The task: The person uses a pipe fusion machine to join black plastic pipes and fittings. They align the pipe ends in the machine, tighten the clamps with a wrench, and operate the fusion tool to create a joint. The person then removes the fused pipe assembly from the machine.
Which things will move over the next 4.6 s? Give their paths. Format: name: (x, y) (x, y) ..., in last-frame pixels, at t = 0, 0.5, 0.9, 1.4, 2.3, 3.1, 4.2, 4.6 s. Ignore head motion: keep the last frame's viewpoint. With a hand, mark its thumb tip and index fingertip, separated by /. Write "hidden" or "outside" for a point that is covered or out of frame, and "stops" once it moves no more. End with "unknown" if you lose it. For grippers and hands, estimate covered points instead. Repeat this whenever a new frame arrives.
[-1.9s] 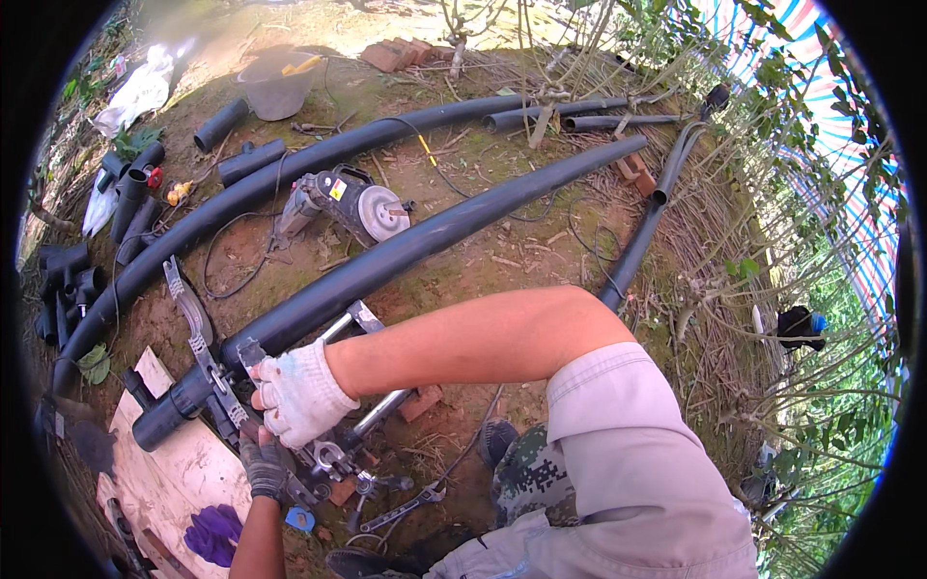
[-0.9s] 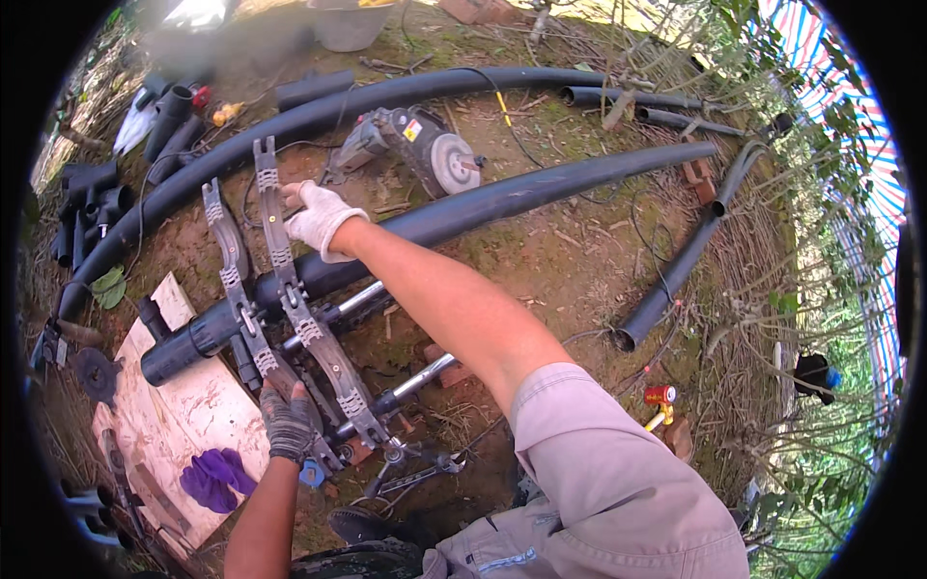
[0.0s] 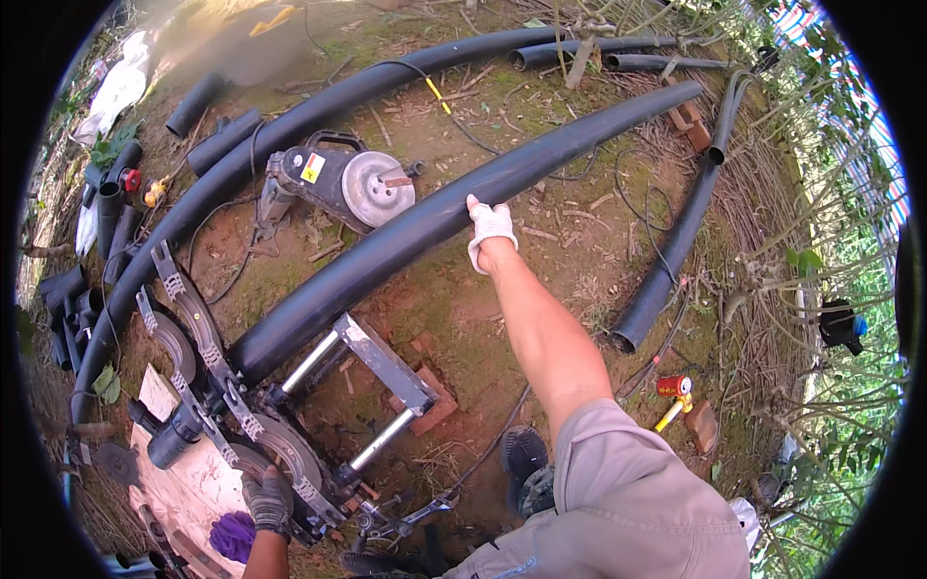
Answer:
metal pipe fusion machine with hinged clamps: (297, 434) (298, 443) (314, 432) (312, 402) (312, 404) (366, 385) stops
long black pipe with fused tee fittings: (420, 229) (409, 213) (338, 288) (321, 299) stops
left hand: (269, 468)/(258, 464) (269, 471)/(254, 467) (280, 464)/(259, 464) (280, 451)/(267, 452) (276, 449)/(261, 452) outside outside outside
right hand: (473, 195)/(483, 196) (457, 186)/(498, 187) (461, 211)/(496, 203) (474, 344)/(471, 311) (620, 350)/(634, 337) (510, 346)/(500, 332) (378, 530)/(347, 487) outside/(269, 515)

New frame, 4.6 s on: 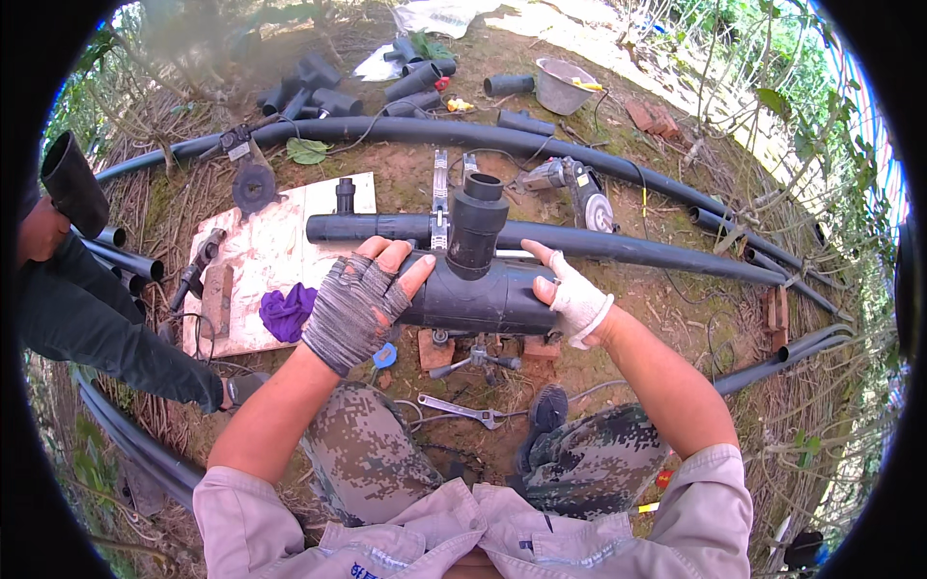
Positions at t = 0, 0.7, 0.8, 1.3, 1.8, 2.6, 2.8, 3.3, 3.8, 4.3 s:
metal pipe fusion machine with hinged clamps: (478, 333) (478, 333) (478, 333) (500, 331) (505, 323) (494, 321) (489, 317) (488, 302) stops
black plastic tee fitting: (471, 292) (406, 253) (404, 269) (404, 257) (404, 266) stops
left hand: (391, 311)/(422, 255) (350, 250)/(353, 262) (352, 253)/(353, 266) (372, 273)/(363, 274) (368, 262)/(367, 281) (369, 268)/(358, 276) (371, 258)/(358, 274) (377, 256)/(354, 268) (373, 255)/(361, 272) (378, 256)/(362, 271)
right hand: (525, 284)/(522, 249) (450, 243)/(449, 207) (449, 199)/(458, 180) (427, 167)/(443, 165) (433, 133)/(450, 119) (453, 234)/(458, 211) (458, 248)/(459, 239) (463, 290)/(459, 273) (449, 330)/(441, 320) (447, 327)/(429, 312)

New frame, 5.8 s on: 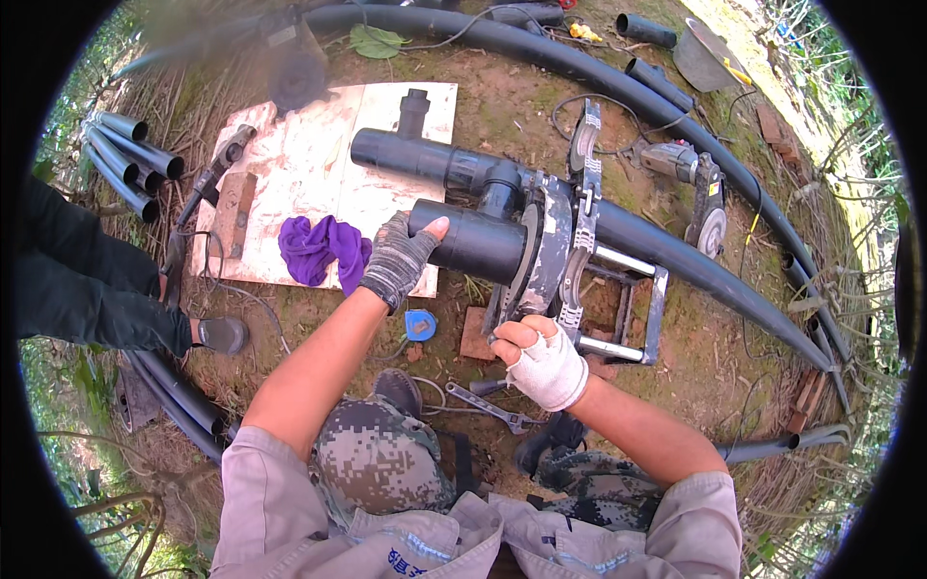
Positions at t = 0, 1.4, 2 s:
left hand: (446, 221)/(424, 219) (469, 305)/(487, 311) (500, 384)/(485, 355)
right hand: (515, 360)/(499, 350) (550, 350)/(519, 316) (535, 345)/(516, 309)

